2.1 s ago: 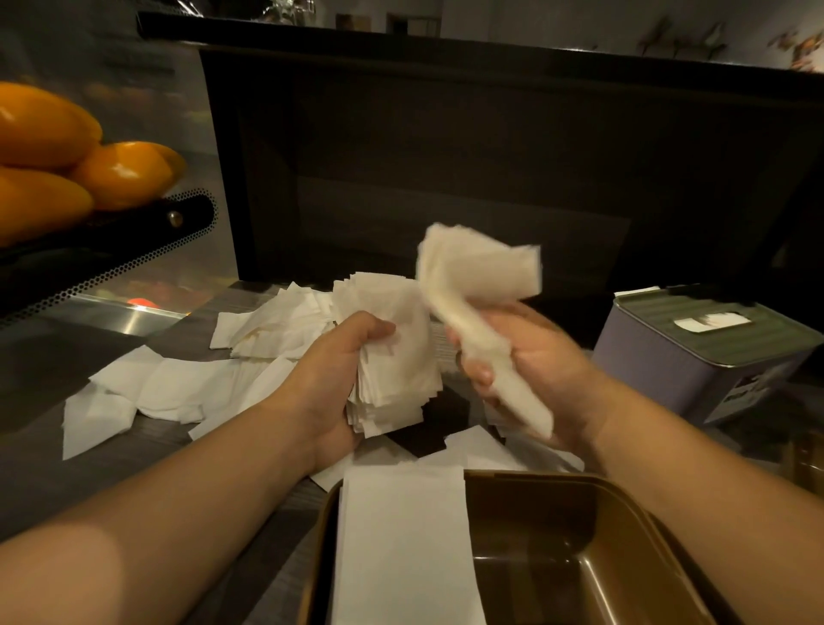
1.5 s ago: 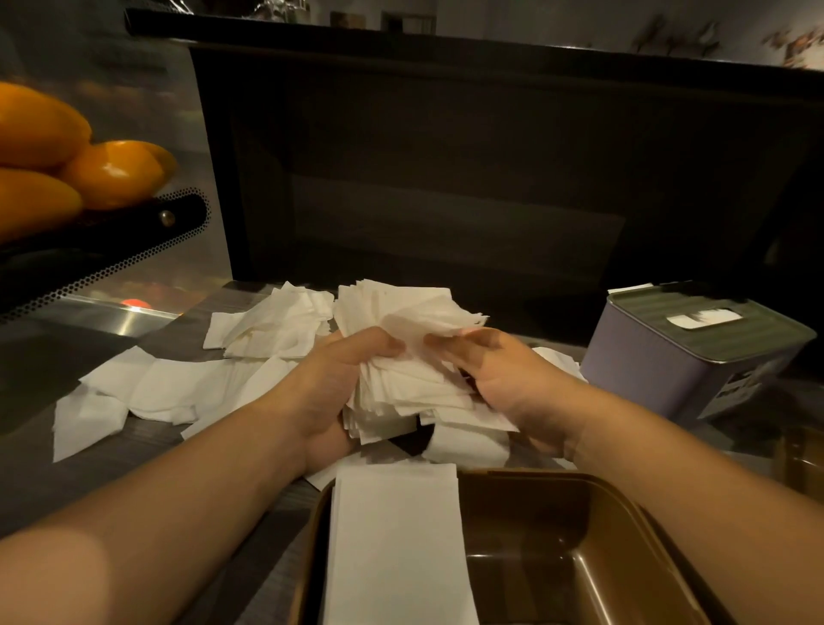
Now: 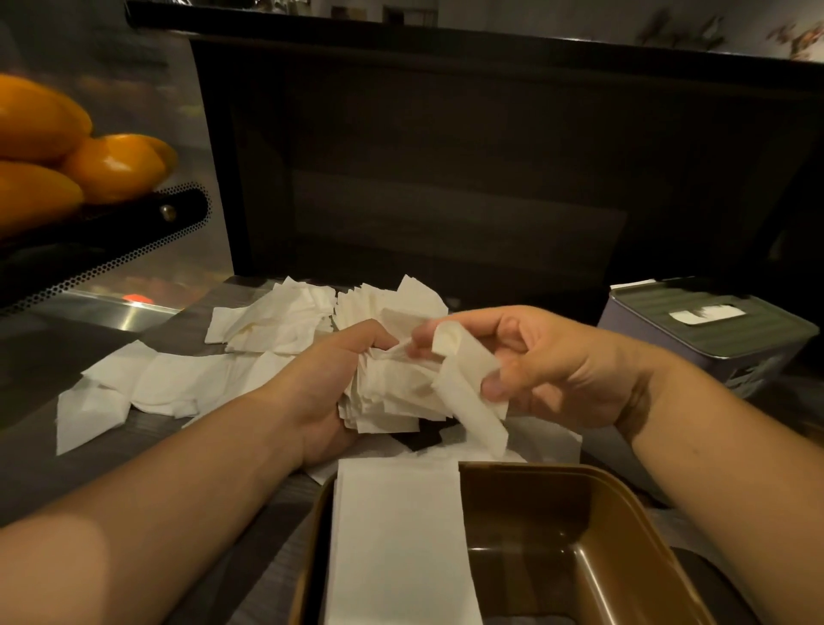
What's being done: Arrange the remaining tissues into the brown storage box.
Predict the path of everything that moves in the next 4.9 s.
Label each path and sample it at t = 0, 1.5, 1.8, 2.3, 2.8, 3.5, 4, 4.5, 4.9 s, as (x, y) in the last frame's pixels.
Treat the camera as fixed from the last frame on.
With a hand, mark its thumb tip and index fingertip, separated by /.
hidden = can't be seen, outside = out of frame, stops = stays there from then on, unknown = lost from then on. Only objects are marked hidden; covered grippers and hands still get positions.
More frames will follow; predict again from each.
thick stack of white tissues: (390, 363) (401, 364) (401, 360) (398, 347) (404, 351) (443, 323) (425, 335) (408, 336) (422, 351)
left hand: (408, 353)/(428, 359) (416, 339)/(404, 319) (415, 336)/(409, 320) (416, 344)/(413, 309) (422, 337)/(429, 304) (441, 364)/(405, 280) (426, 368)/(401, 279) (442, 381)/(406, 283) (441, 383)/(405, 282)
right hand: (481, 396)/(418, 344) (458, 309)/(438, 299) (448, 326)/(446, 302) (522, 252)/(487, 221) (441, 300)/(448, 264) (456, 305)/(459, 268) (439, 358)/(462, 270) (435, 382)/(390, 309) (439, 366)/(463, 263)

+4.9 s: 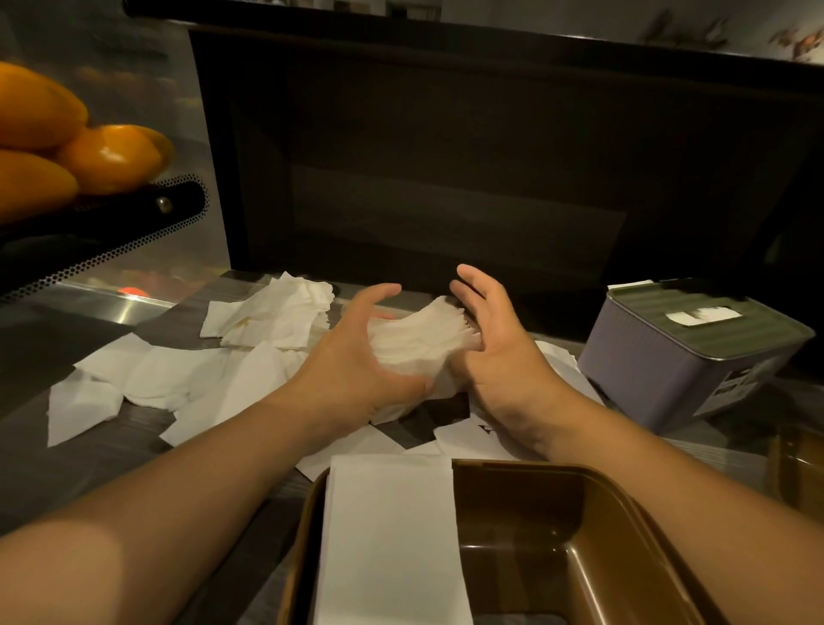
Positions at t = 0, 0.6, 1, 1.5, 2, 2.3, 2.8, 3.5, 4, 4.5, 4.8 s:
thick stack of white tissues: (418, 348) (412, 351) (425, 359) (420, 357) (418, 357) (417, 359) (416, 357) (414, 363) (445, 341) (487, 383) (496, 428)
left hand: (436, 381)/(402, 279) (439, 383)/(412, 295) (438, 391)/(418, 298) (417, 369)/(393, 283) (417, 372)/(405, 304) (418, 372)/(404, 299) (416, 367)/(396, 285) (412, 374)/(397, 293) (422, 222)/(439, 298) (553, 400)/(527, 389) (550, 442)/(542, 443)
right hand: (435, 364)/(460, 260) (432, 383)/(418, 287) (439, 392)/(443, 279) (438, 381)/(445, 288) (437, 378)/(439, 293) (430, 372)/(440, 295) (430, 382)/(441, 289) (438, 377)/(443, 310) (487, 331)/(463, 290) (540, 333)/(476, 367) (540, 430)/(500, 416)

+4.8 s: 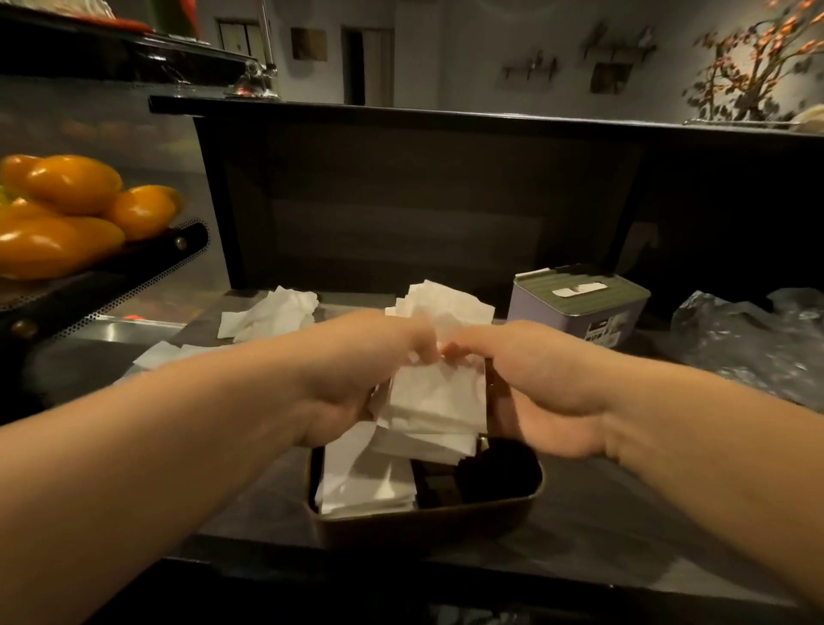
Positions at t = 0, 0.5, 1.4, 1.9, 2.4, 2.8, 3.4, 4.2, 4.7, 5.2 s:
thick stack of white tissues: (435, 376) (481, 411) (480, 461) stops
small bunch of white tissues: (460, 329) (460, 329) (460, 329) (465, 354) (430, 346) (443, 300) (434, 332) (419, 326) stops
left hand: (439, 356)/(439, 361) (479, 408)/(472, 404) (426, 404)/(425, 417) (407, 366)/(421, 357) (410, 339)/(406, 322) (392, 289)/(398, 291) (399, 319)/(403, 310) (413, 304)/(408, 301) (401, 303)/(402, 307) (406, 304)/(407, 305)
right hand: (434, 351)/(420, 352) (483, 341)/(477, 332) (452, 405)/(449, 417) (467, 405)/(441, 354) (432, 362)/(427, 343) (461, 296)/(452, 287) (457, 312)/(462, 306) (444, 321)/(435, 315) (437, 323)/(430, 312) (432, 326)/(449, 303)

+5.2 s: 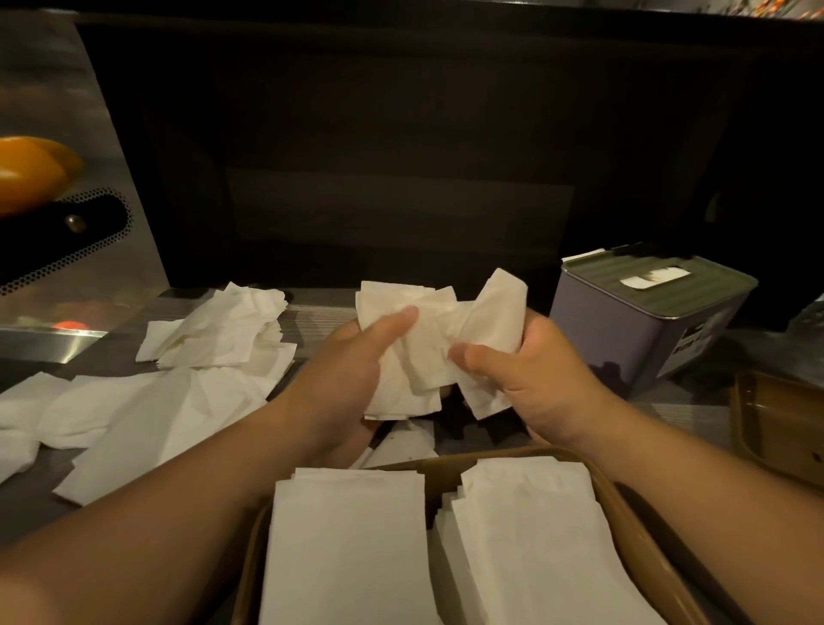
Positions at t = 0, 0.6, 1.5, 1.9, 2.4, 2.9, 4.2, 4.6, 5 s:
small bunch of white tissues: (438, 345) (434, 354) (428, 363) (426, 359) (413, 360) (432, 369) (425, 363) (426, 368) (419, 363)
left hand: (412, 305)/(413, 305) (408, 314)/(430, 317) (406, 318)/(427, 335) (405, 346)/(425, 330) (401, 341)/(404, 335) (433, 344)/(432, 330) (403, 330)/(405, 327) (436, 328)/(432, 322) (434, 340)/(420, 321)
right hand: (452, 337)/(475, 300) (462, 339)/(482, 315) (433, 362)/(458, 309) (466, 336)/(473, 296) (499, 306)/(495, 296) (453, 327)/(477, 318) (498, 313)/(496, 262) (472, 327)/(492, 277) (478, 321)/(466, 299)

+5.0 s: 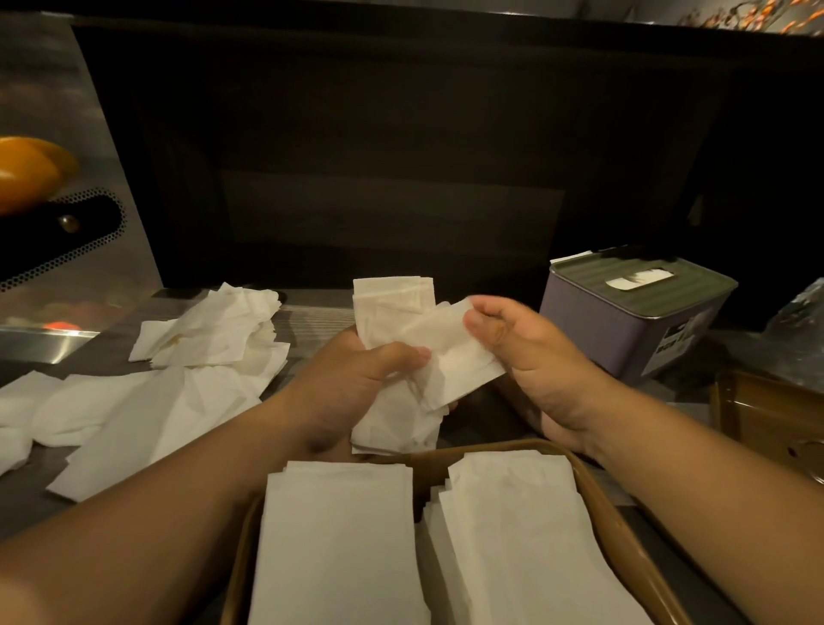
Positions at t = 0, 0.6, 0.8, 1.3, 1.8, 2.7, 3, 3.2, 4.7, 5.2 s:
small bunch of white tissues: (409, 361) (402, 361) (416, 368) (418, 372) (417, 373) (435, 369) (429, 338) (434, 361) outside (188, 302)
loose pile of white tissues: (165, 420) (165, 420) (165, 420) (165, 420) (165, 420) (165, 420) (165, 420) (165, 420) (173, 428) (369, 306)
left hand: (425, 339)/(411, 321) (394, 325)/(403, 331) (403, 325)/(424, 331) (408, 311)/(425, 327) (394, 299)/(429, 322) (450, 375)/(452, 330) (420, 331)/(408, 298) (441, 374)/(424, 317) outside (204, 288)/(216, 276)
right hand: (468, 320)/(457, 300) (492, 320)/(471, 283) (422, 375)/(425, 326) (442, 337)/(444, 320) (431, 346)/(453, 298) (445, 341)/(444, 301) (453, 352)/(461, 304) (441, 377)/(440, 322) (212, 435)/(159, 421) (373, 271)/(364, 237)

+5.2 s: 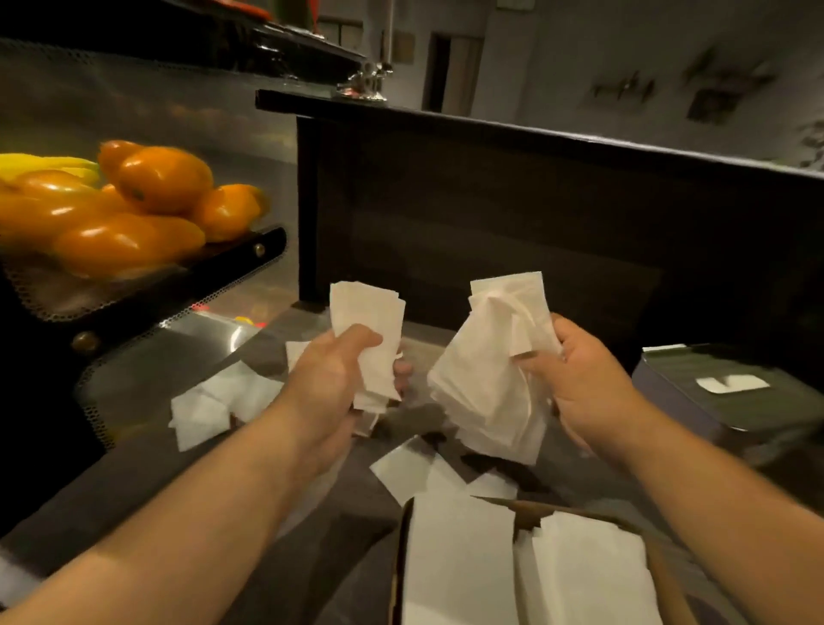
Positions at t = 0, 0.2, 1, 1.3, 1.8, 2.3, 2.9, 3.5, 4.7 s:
small bunch of white tissues: (367, 341) (453, 351) (481, 397) (502, 405) (498, 389) (501, 391) (504, 389) (523, 389) (511, 393)
loose pile of white tissues: (496, 370) (525, 389) (531, 403) (528, 414) (510, 394) (513, 395) (516, 392) (529, 390) (512, 397)
left hand: (382, 335)/(386, 324) (468, 321)/(464, 335) (514, 415)/(513, 401) (522, 419)/(515, 386) (518, 385)/(518, 359) (513, 398)/(514, 364) (513, 388)/(508, 356) (523, 361)/(535, 368) (527, 426)/(500, 338)
right hand: (503, 342)/(500, 314) (548, 359)/(552, 333) (568, 356)/(552, 346) (649, 314)/(648, 303) (538, 367)/(542, 353) (539, 370)/(546, 354) (539, 373)/(544, 357) (545, 367)/(535, 348) (525, 412)/(551, 338)

